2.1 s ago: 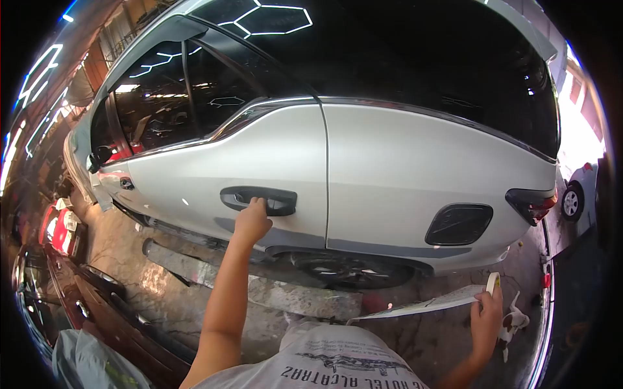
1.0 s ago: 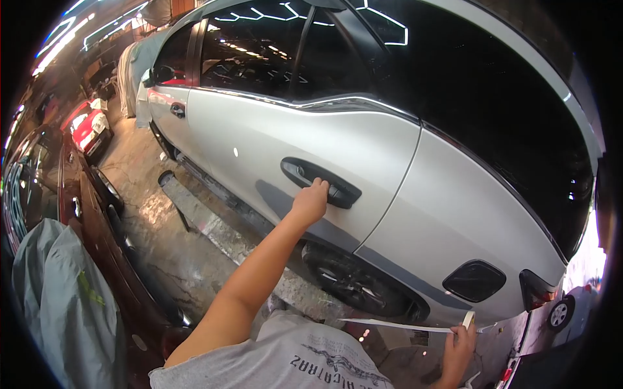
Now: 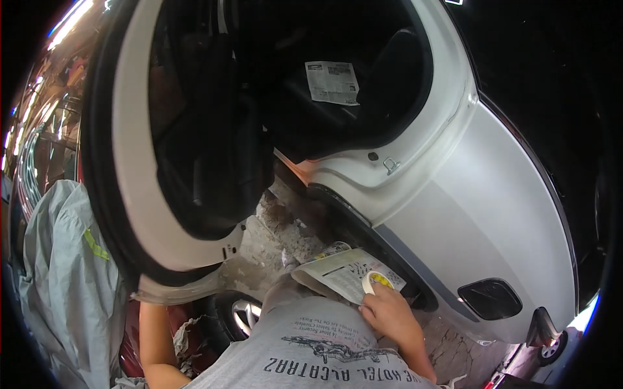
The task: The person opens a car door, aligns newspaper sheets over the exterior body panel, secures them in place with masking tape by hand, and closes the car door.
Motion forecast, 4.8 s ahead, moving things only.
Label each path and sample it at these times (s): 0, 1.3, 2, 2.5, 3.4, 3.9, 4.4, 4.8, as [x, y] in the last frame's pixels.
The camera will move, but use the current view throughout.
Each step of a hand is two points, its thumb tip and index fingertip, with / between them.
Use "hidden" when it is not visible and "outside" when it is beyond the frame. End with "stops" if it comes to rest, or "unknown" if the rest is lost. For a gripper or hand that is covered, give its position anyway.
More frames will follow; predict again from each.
white rear car door: [185, 146] [161, 184] [200, 57] stops
newspaper sheet with red headline: [341, 273] [319, 286] [372, 281] [399, 245] [389, 151] [391, 147] [402, 142] [403, 139]
roll of masking tape: [378, 284] [360, 271] [438, 284] [468, 332] [353, 248] [359, 252] [360, 273] [363, 261]
left hand: [159, 246]/[158, 235] [109, 241]/[110, 241] [334, 270]/[341, 253] [358, 174]/[361, 172] [453, 112]/[457, 109] [449, 94]/[453, 91] [458, 84]/[458, 82] [457, 89]/[459, 81]
right hand: [363, 310]/[370, 306] [352, 296]/[358, 291] [414, 311]/[423, 310] [444, 341]/[447, 342] [359, 238]/[355, 239] [349, 249]/[344, 255] [345, 273]/[343, 278] [352, 259]/[349, 263]

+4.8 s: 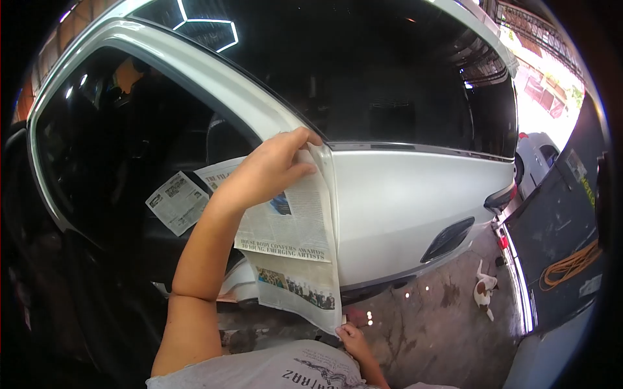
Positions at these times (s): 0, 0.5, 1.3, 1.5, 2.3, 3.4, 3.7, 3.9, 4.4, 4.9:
newspaper sheet with red headline: [290, 231] [288, 228] [288, 221] [288, 221] [288, 215] [302, 227] [299, 230] [302, 233] stops
roll of masking tape: [345, 322] [348, 320] hidden hidden hidden [330, 323] [333, 328] [332, 329] hidden hidden
left hand: [314, 166]/[310, 156] [315, 160]/[304, 144] [324, 154]/[315, 141] [324, 153]/[315, 140] [326, 139]/[320, 107] [327, 189]/[344, 168] [326, 188]/[340, 163] [320, 195]/[334, 175] [324, 195]/[334, 172] [326, 195]/[336, 173]
right hand: [337, 329]/[338, 333] [340, 329]/[340, 334] [336, 329]/[339, 335] [336, 328]/[338, 335] [332, 325]/[334, 330] [327, 318]/[323, 323] stops

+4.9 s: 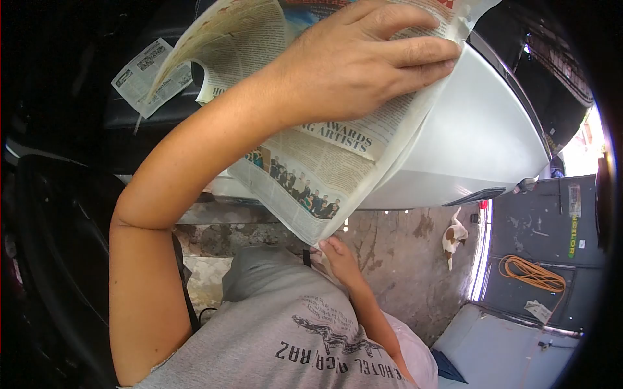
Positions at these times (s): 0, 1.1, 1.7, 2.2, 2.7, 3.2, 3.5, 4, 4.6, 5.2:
newspaper sheet with red headline: [326, 122] [370, 87] [367, 74] [329, 80] [337, 71] [325, 84] [357, 101] [358, 121] [348, 125] [334, 126]
roll of masking tape: hidden hidden hidden hidden hidden [326, 251] [327, 242] [329, 226] [318, 231] [313, 233]
left hand: [408, 83]/[437, 58] [388, 112]/[437, 95] [380, 102]/[431, 87] [378, 114]/[421, 94] [371, 127]/[415, 107] [370, 137]/[413, 112] [384, 160]/[411, 121] [383, 169]/[421, 136] [376, 184]/[419, 165] [342, 206]/[345, 186]
right hand: [321, 241]/[313, 245] [317, 242]/[311, 246] [320, 246]/[319, 250] [315, 255]/[314, 253] [318, 255]/[318, 255] [322, 246]/[319, 249] [322, 242]/[318, 244] [320, 232]/[314, 234] [321, 223]/[309, 226] [318, 216]/[308, 219]

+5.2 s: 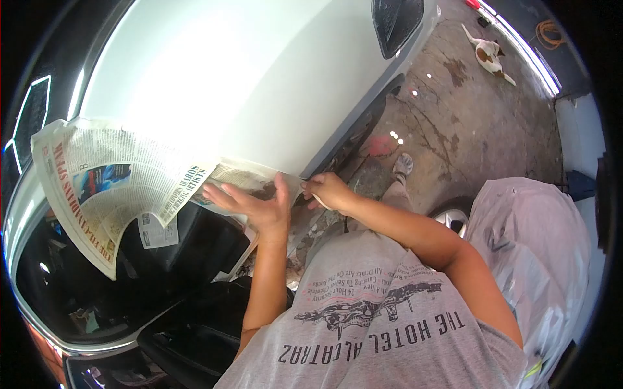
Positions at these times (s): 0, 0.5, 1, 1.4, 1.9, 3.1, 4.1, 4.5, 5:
newspaper sheet with red headline: [161, 180] [120, 214] [113, 260] [87, 205] stops
roll of masking tape: [317, 197] [339, 213] [396, 198] [411, 185] hidden [298, 233] [475, 148] [525, 120] [534, 93]
newspaper sheet with colorful pictures: [158, 230] [158, 230] [158, 230] [158, 230] [158, 230] outside [501, 99] [504, 152] [387, 209]
left hand: [279, 173]/[220, 183] [301, 182]/[253, 190] [299, 184]/[257, 192] [287, 215]/[249, 221] [222, 240]/[211, 247] outside [487, 165]/[502, 131] [509, 197]/[515, 161] [145, 308]/[115, 300]
right hand: [303, 183]/[304, 192] [320, 203]/[325, 209] [385, 193]/[386, 196] [401, 179]/[399, 180] [420, 191]/[421, 187] [332, 276]/[291, 247] [541, 124]/[524, 90] [505, 209]/[503, 156] [544, 122]/[531, 95]

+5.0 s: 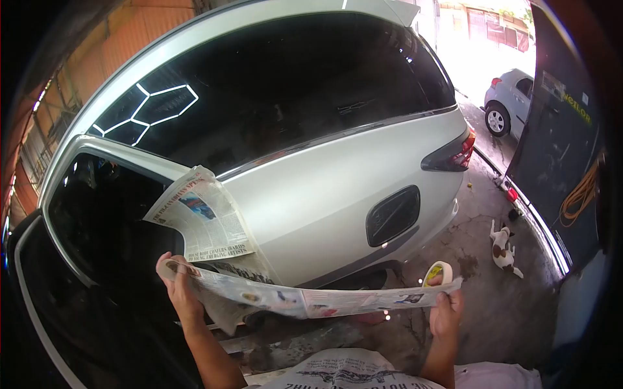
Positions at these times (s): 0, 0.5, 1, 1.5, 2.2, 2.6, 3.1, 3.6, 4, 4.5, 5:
roll of masking tape: [438, 276] [433, 285] [494, 324] [487, 308] [481, 324] [485, 306] [447, 292] [483, 258] [421, 277] [363, 287] [261, 71]
newspaper sheet with colorful pictures: [307, 300] [329, 288] [432, 327] [446, 324] [447, 337] [442, 337] [420, 338] [402, 326] [308, 288] [248, 191] [234, 190]
left hand: [185, 267]/[170, 252] [174, 255]/[186, 228] [399, 180]/[385, 144] [339, 210]/[327, 173] [422, 171]/[411, 138] [373, 363]/[385, 355] [373, 338]/[381, 328] [293, 325]/[294, 322] [192, 245]/[185, 236] [225, 88]/[220, 71] [228, 91]/[225, 80]
right hand: [439, 294]/[438, 278] [445, 302]/[438, 285] [495, 350]/[498, 328] [489, 336]/[489, 315] [483, 351]/[482, 327] [469, 335]/[472, 319] [446, 342]/[450, 330] [490, 305]/[481, 287] [420, 289]/[417, 273] [360, 272]/[357, 268] [266, 94]/[253, 66]

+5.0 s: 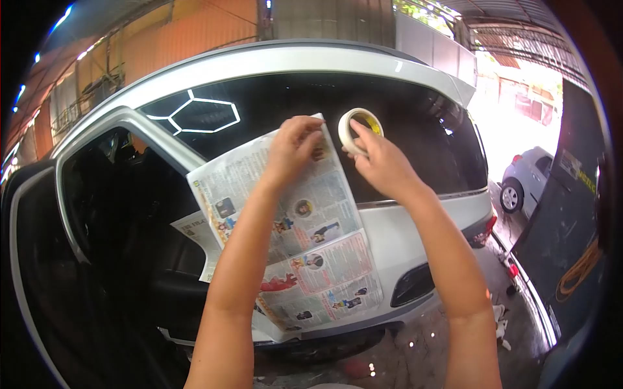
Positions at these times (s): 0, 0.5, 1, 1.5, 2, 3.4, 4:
roll of masking tape: [360, 132] [339, 124] [341, 126] [343, 124] [340, 130] [356, 210] [390, 329]
newspaper sheet with colorful pictures: [287, 231] [280, 229] [279, 228] [282, 226] [282, 224] [297, 228] [311, 241]
left hand: [318, 137]/[319, 125] [321, 137]/[317, 130] [318, 136]/[316, 132] [318, 136]/[316, 132] [317, 135]/[313, 132] [339, 151]/[323, 123] [349, 173]/[339, 148]
right hand: [359, 155]/[354, 124] [343, 149]/[338, 139] [340, 148]/[334, 137] [341, 148]/[336, 138] [337, 147]/[335, 130] [349, 181]/[344, 165] [393, 330]/[390, 331]

